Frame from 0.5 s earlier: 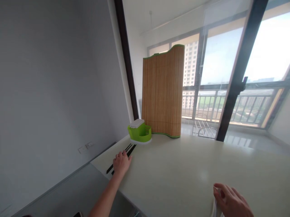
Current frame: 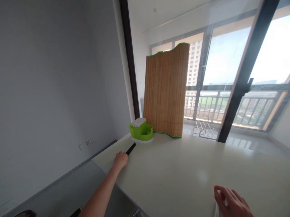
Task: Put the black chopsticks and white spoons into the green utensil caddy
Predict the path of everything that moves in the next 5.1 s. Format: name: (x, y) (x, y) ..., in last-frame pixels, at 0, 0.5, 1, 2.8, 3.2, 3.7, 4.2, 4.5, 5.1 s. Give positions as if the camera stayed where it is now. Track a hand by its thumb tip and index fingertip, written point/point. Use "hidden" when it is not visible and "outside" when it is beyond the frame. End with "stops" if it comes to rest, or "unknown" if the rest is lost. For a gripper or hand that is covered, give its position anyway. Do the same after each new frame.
green utensil caddy: (141, 131) (141, 131) (141, 131) (143, 132) (170, 137) (214, 157) (226, 161) stops
pair of black chopsticks: (126, 154) (129, 158) (182, 183) (231, 192) stops
left hand: (123, 158)/(125, 158) (128, 159)/(131, 159) (171, 193)/(177, 183) (150, 137)/(151, 138) (179, 143)/(180, 143) (237, 169)/(236, 170) (231, 186)/(232, 179) (187, 190)/(185, 181) (193, 199)/(190, 195)
right hand: (216, 193)/(216, 190) (215, 193)/(215, 190) (212, 191)/(211, 190) (197, 194)/(201, 198) (200, 196)/(201, 199) unknown

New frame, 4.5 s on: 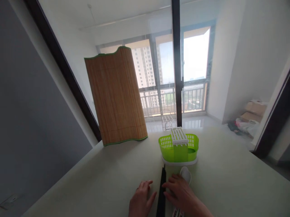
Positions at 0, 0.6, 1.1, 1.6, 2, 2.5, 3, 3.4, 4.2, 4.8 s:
pair of black chopsticks: (161, 193) (161, 193) (156, 194) (154, 194) (150, 187) (148, 169) (146, 162) (165, 132) (169, 136) (169, 136)
pair of black chopsticks: hidden hidden (163, 198) (163, 198) (163, 198) (163, 198) (163, 198) (163, 198) (163, 198) (154, 184)
pair of black chopsticks: hidden hidden (167, 196) (164, 187) stops
left hand: (155, 190)/(154, 182) (160, 196)/(158, 193) (160, 193)/(159, 191) (156, 191)/(156, 188) (150, 187)/(151, 187) (152, 169)/(154, 167) (152, 163)/(153, 162) (167, 131)/(165, 133) (162, 144)/(163, 140) (153, 188)/(155, 183)
right hand: (166, 193)/(163, 189) (168, 192)/(165, 191) (170, 190)/(167, 190) (168, 193)/(164, 190) (168, 189)/(167, 192) (153, 183)/(152, 180) unknown

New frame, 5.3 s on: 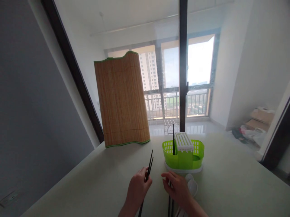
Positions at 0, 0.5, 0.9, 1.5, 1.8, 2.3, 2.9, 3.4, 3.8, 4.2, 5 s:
pair of black chopsticks: (147, 178) (155, 178) (160, 180) (158, 179) (153, 168) (168, 137) (173, 141) stops
pair of black chopsticks: (171, 205) (171, 205) (171, 205) (171, 205) (171, 205) (171, 205) (171, 205) (171, 205) (152, 200) (151, 187) (156, 165)
left hand: (148, 177)/(150, 172) (157, 175)/(158, 176) (164, 178)/(162, 181) (161, 172)/(160, 171) (152, 160)/(152, 159) (167, 129)/(167, 129) (172, 133)/(172, 132) (167, 185)/(166, 182) (154, 197)/(158, 194) (148, 191)/(151, 189) (159, 167)/(159, 162)
right hand: (165, 181)/(161, 177) (157, 192)/(161, 189) (159, 190)/(157, 192) (158, 191)/(157, 191) (159, 188)/(157, 182) (166, 181)/(163, 183) (167, 178)/(164, 180) (172, 167)/(170, 168) (170, 170)/(169, 170) (168, 171)/(167, 173) (159, 189)/(158, 189)

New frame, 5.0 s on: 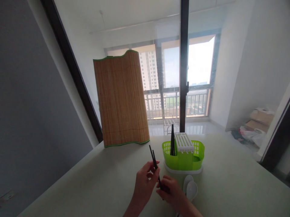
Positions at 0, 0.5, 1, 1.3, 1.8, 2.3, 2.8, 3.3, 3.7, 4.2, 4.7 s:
pair of black chopsticks: (156, 167) (160, 174) (159, 171) (156, 131) (169, 141) stops
white spoon: (190, 195) (190, 195) (190, 195) (190, 195) (190, 195) (190, 195) (190, 195) (187, 201) (187, 201) (172, 141) (168, 143)
left hand: (158, 168)/(159, 164) (160, 171)/(163, 169) (158, 164)/(160, 164) (157, 128)/(156, 129) (171, 136)/(171, 137) (177, 164)/(177, 166) (192, 185)/(191, 182) (188, 187)/(189, 187) (186, 182)/(187, 185) (184, 192)/(182, 190) (185, 192)/(183, 194)

